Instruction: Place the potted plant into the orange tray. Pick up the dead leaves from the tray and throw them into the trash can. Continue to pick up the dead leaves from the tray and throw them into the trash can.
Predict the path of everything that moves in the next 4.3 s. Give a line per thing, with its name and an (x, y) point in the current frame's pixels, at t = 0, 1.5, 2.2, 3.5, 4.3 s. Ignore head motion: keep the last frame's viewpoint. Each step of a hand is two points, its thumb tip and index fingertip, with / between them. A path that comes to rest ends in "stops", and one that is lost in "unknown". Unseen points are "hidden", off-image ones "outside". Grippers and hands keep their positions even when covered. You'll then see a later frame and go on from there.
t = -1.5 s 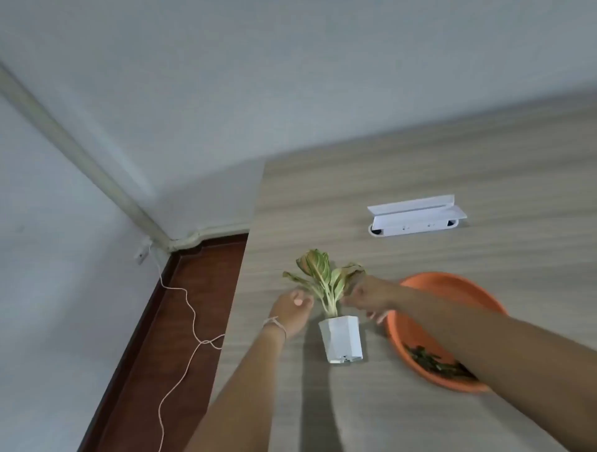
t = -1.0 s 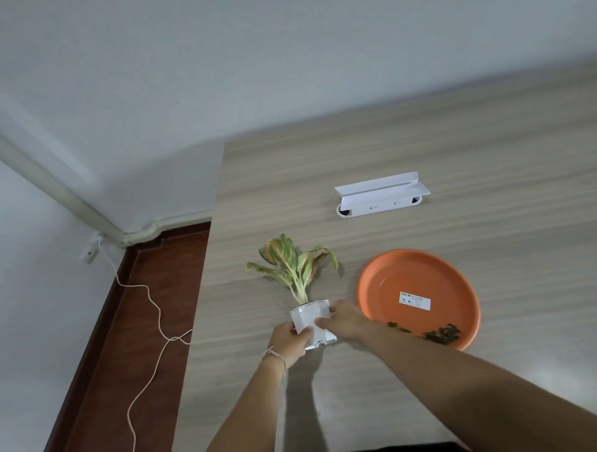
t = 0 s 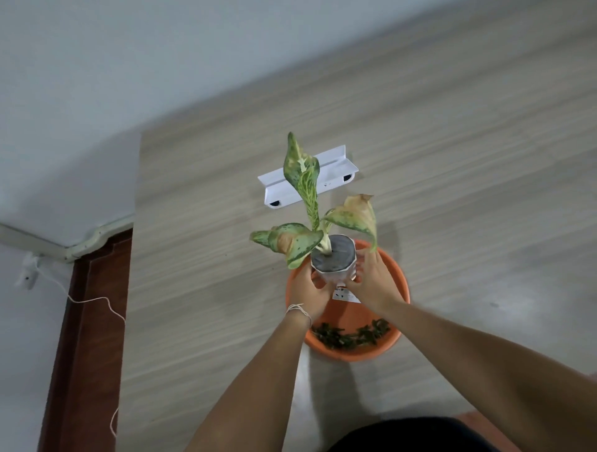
potted plant in white pot: (329, 250) (335, 265) stops
small bunch of dead leaves: (331, 336) (321, 317) (201, 395) outside hidden
small bunch of dead leaves: (371, 332) (344, 306) (240, 390) outside hidden
left hand: (342, 277)/(328, 254) (315, 321)/(311, 310) (199, 404)/(199, 400) outside (243, 369)/(250, 353)
right hand: (339, 276)/(351, 252) (352, 313)/(343, 318) (234, 377)/(225, 384) outside (305, 337)/(305, 334)

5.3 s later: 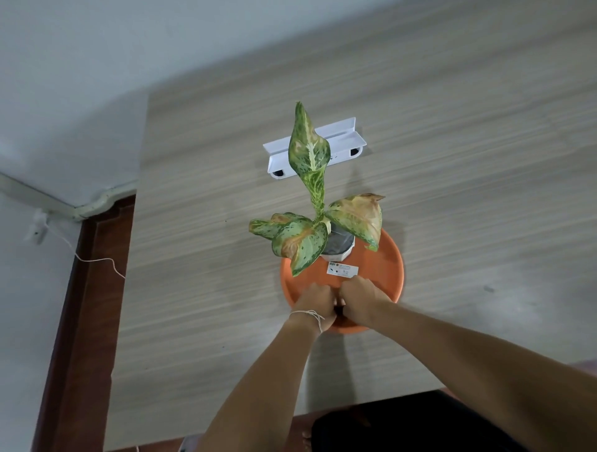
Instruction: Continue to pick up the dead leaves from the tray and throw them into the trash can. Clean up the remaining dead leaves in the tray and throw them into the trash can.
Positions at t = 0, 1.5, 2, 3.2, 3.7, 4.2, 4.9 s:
handful of dead leaf bits: (339, 308) outside outside hidden hidden hidden hidden
left hand: (328, 304)/(332, 304) outside outside (286, 321)/(287, 304) (349, 317)/(339, 296) (349, 305)/(349, 306) (350, 302)/(350, 305)
right hand: (348, 306)/(346, 305) outside outside (347, 291)/(347, 288) (361, 315)/(360, 301) (366, 297)/(361, 296) (360, 306)/(359, 307)

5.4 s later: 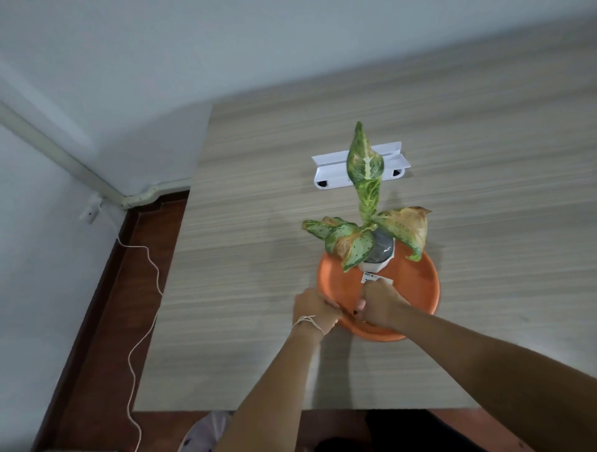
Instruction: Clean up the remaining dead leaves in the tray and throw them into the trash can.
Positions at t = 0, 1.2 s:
handful of dark leaf scraps: (355, 312) outside
left hand: (336, 314)/(341, 315) outside
right hand: (360, 315)/(358, 311) outside

